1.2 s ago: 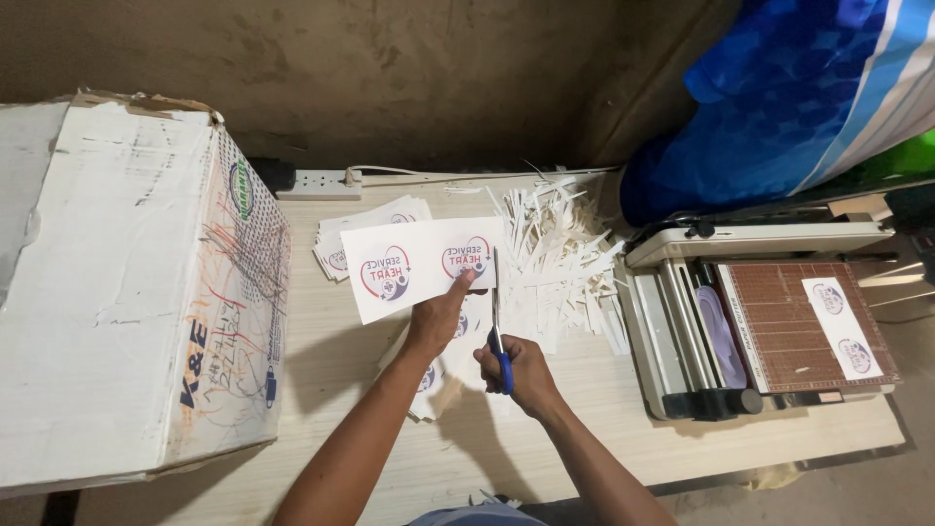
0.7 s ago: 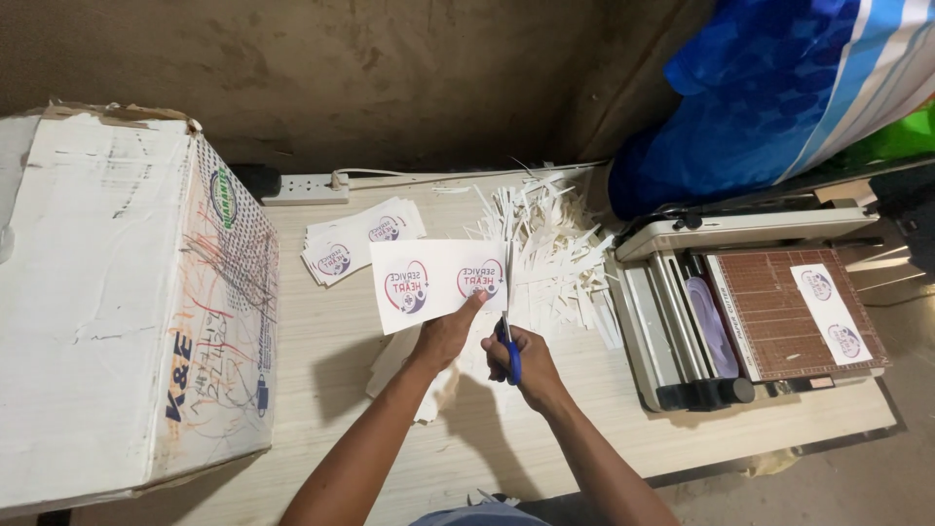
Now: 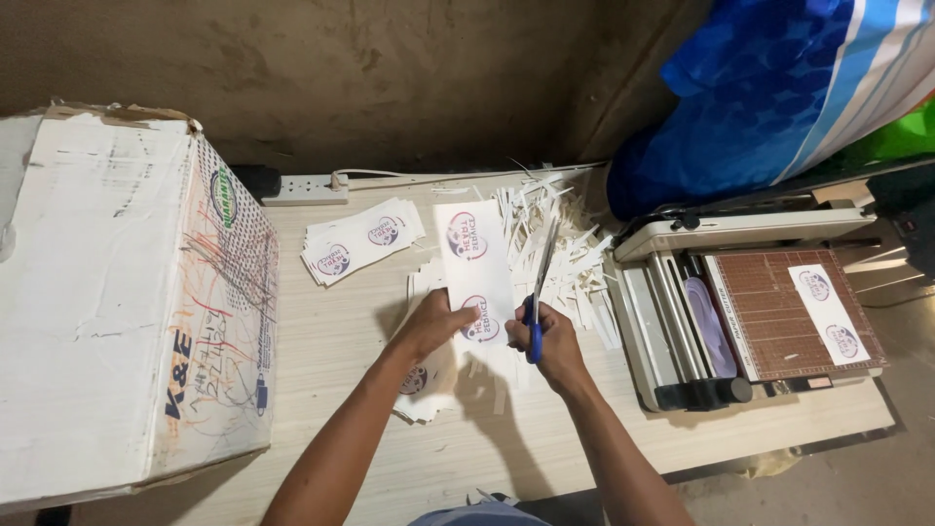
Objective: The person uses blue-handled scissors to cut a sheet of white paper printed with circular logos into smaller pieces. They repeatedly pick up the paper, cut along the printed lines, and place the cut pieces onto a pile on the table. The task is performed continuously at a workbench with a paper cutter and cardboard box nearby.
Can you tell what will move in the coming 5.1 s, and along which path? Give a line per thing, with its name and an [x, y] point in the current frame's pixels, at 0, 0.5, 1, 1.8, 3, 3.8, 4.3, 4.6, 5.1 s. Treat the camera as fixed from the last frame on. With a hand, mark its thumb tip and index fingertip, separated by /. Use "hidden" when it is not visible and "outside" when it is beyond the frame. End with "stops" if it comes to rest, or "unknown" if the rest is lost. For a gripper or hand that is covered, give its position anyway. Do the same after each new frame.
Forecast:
blue-handled scissors: [536, 300] [493, 331] [480, 331] [485, 325] [502, 310] [517, 291] [517, 290] [517, 290] [543, 269]
white paper strip with two logos: [473, 275] [432, 217] [441, 216] [452, 224] [475, 254] [488, 263] [485, 266] [485, 267] [489, 279]
left hand: [479, 314]/[479, 303] [446, 277]/[441, 265] [453, 275]/[449, 264] [463, 286]/[461, 279] [475, 312]/[474, 298] [488, 326]/[488, 309] [490, 326]/[488, 308] [489, 327]/[488, 311] [487, 339]/[483, 318]
right hand: [508, 322]/[515, 320] [471, 359]/[473, 356] [459, 356]/[464, 360] [463, 348]/[472, 356] [476, 319]/[479, 332] [490, 302]/[488, 303] [489, 302]/[491, 309] [488, 302]/[492, 311] [522, 279]/[521, 283]

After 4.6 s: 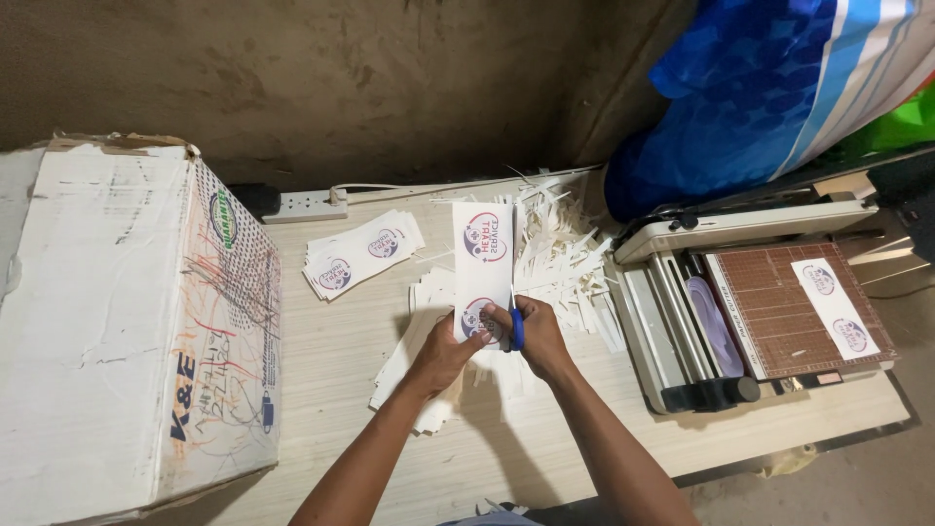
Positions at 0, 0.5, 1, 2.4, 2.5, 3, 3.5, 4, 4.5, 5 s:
blue-handled scissors: [516, 295] [541, 273] [571, 265] [489, 336] [490, 336] [500, 325] [539, 297] [529, 298] [486, 346] [485, 339]
white paper strip with two logos: [484, 273] [488, 285] [475, 284] [413, 274] [413, 273] [432, 286] [440, 281] [483, 266] [439, 224] [441, 223]
left hand: [488, 333]/[488, 317] [487, 345]/[484, 324] [390, 287]/[412, 276] [461, 278]/[457, 267] [462, 278]/[457, 267] [478, 292]/[472, 283] [479, 318]/[476, 302] [482, 312]/[475, 286] [452, 272]/[444, 252] [455, 270]/[447, 251]
right hand: [487, 308]/[492, 316] [520, 284]/[520, 287] [533, 292]/[541, 299] [468, 355]/[478, 368] [467, 355]/[477, 367] [476, 345]/[484, 356] [510, 316]/[508, 314] [500, 317]/[505, 319] [463, 371]/[469, 372] [464, 360]/[470, 367]

